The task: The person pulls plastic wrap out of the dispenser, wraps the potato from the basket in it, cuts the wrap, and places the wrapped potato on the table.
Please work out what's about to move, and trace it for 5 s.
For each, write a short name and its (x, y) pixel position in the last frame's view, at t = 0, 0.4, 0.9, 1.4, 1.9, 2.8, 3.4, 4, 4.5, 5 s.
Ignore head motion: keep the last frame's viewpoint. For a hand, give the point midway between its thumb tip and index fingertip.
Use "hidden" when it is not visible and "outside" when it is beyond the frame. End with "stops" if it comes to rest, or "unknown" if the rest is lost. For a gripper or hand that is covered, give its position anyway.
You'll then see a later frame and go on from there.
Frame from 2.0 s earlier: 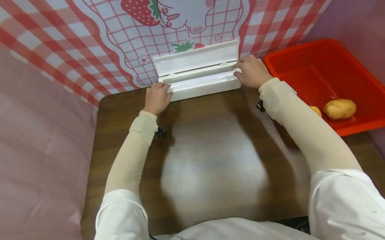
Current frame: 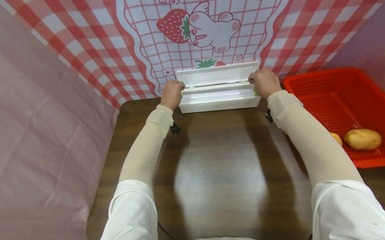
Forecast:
clear plastic wrap: (218, 91) (218, 89) (218, 86) (217, 83) (217, 82) (218, 80) (218, 77) (219, 72) (219, 70) (218, 67)
left hand: (187, 88) (185, 85) (186, 81) (184, 78) (182, 76) (179, 69) (177, 64) (177, 57) (177, 53) (175, 49)
right hand: (254, 82) (255, 79) (256, 75) (258, 71) (259, 68) (261, 62) (264, 55) (266, 50) (267, 45) (267, 39)

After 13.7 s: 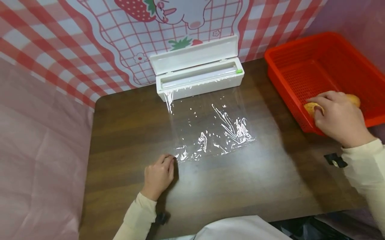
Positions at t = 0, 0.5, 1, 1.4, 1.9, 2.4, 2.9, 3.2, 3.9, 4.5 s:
rounder yellow potato: (313, 110) (312, 112) (317, 112) (317, 113) (319, 106) (322, 97) (327, 94) (323, 93) (299, 97) (273, 109)
right hand: (314, 107) (315, 111) (316, 111) (317, 113) (320, 100) (324, 89) (326, 95) (322, 92) (303, 99) (277, 110)

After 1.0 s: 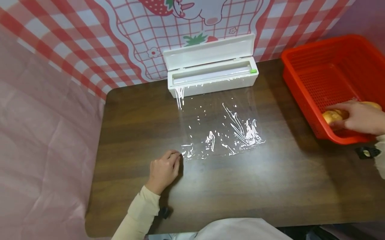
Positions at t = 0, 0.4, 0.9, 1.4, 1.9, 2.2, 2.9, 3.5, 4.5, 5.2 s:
rounder yellow potato: (334, 117) (334, 118) (337, 112) (342, 102) (347, 100) (344, 98) (317, 101) (289, 112) (238, 124) (222, 134)
left hand: (183, 155) (183, 155) (183, 155) (184, 156) (184, 156) (184, 156) (183, 156) (185, 155) (187, 155) (207, 155)
right hand: (333, 117) (334, 119) (339, 105) (344, 95) (346, 101) (342, 97) (321, 104) (292, 114) (242, 125) (227, 134)

